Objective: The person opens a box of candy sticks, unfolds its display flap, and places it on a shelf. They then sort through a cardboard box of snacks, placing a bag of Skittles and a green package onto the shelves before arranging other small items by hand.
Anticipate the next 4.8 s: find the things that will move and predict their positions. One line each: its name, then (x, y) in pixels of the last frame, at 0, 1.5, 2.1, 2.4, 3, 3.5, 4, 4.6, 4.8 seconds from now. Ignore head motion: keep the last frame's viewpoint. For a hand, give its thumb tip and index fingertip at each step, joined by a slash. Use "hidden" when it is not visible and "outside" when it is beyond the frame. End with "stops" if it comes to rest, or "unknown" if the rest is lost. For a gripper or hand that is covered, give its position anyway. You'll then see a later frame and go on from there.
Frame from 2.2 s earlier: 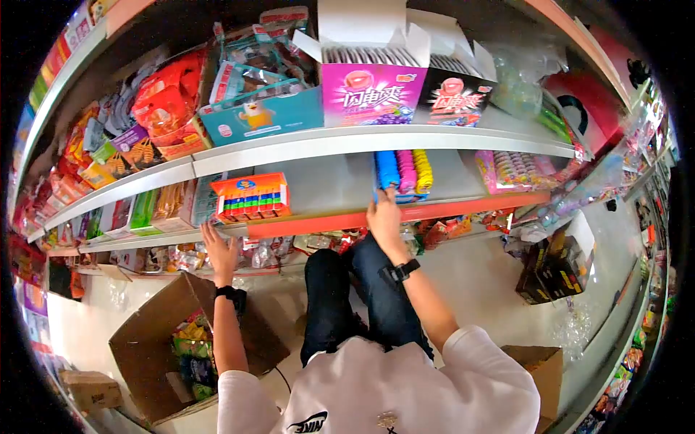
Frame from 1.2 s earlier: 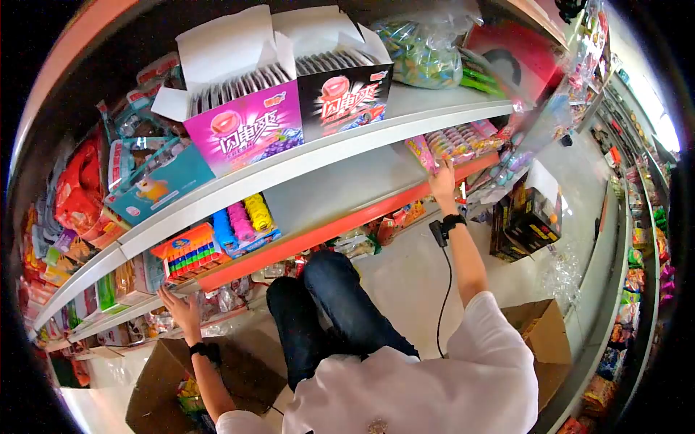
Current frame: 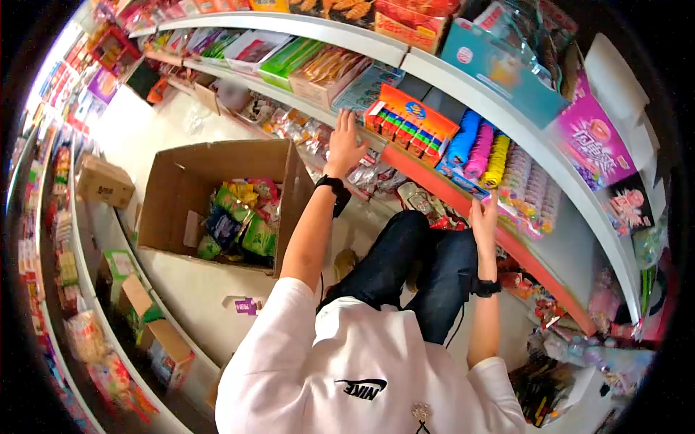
pack of yellow candy rolls: hidden (602, 320) (598, 313) (589, 301) (557, 257) (553, 254) (557, 246) stops
strip of pink candy packets: (604, 295) (601, 308) (599, 302) (592, 288) (568, 241) (567, 240) (569, 240) (576, 265) (573, 296)
right hand: (474, 202)/(485, 191) (595, 310)/(600, 318) (589, 309)/(591, 309) (579, 298)/(582, 296) (543, 256)/(544, 257) (579, 267)/(578, 271) (584, 261)/(589, 257) (594, 285)/(590, 282) (600, 317)/(594, 313)

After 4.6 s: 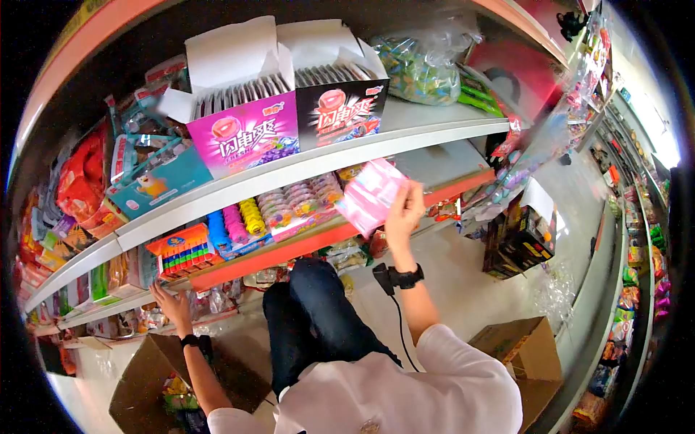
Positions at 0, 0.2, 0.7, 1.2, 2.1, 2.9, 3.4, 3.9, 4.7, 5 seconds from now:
strip of pink candy packets: (372, 196) (403, 213) (420, 182) (428, 183) (414, 165) stops
strip of red Skittles packets: (510, 136) (510, 136) (510, 136) (510, 136) (510, 136) (548, 111) (495, 194) (417, 167) (408, 176) (408, 178)
left hand: (177, 291)/(155, 281) (176, 291)/(155, 281) (177, 291)/(154, 281) (207, 323)/(185, 310) (243, 333)/(224, 315) (249, 329)/(236, 311) (283, 296)/(277, 273) (262, 318)/(247, 293) stops
right hand: (407, 185)/(402, 188) (449, 191)/(441, 195) (447, 169)/(440, 170) (436, 150)/(427, 152) (467, 152)/(473, 148) (565, 112)/(561, 106) (519, 180)/(516, 173) (425, 157)/(423, 155) (406, 173)/(408, 162) (411, 162)/(411, 161)

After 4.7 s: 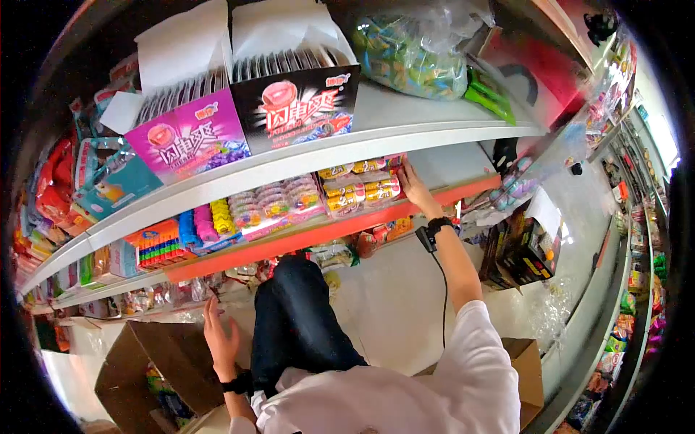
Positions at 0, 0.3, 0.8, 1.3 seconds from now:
right hand: (399, 173)/(403, 160) (406, 161)/(407, 160) (415, 164)/(418, 162) (479, 134)/(483, 136)

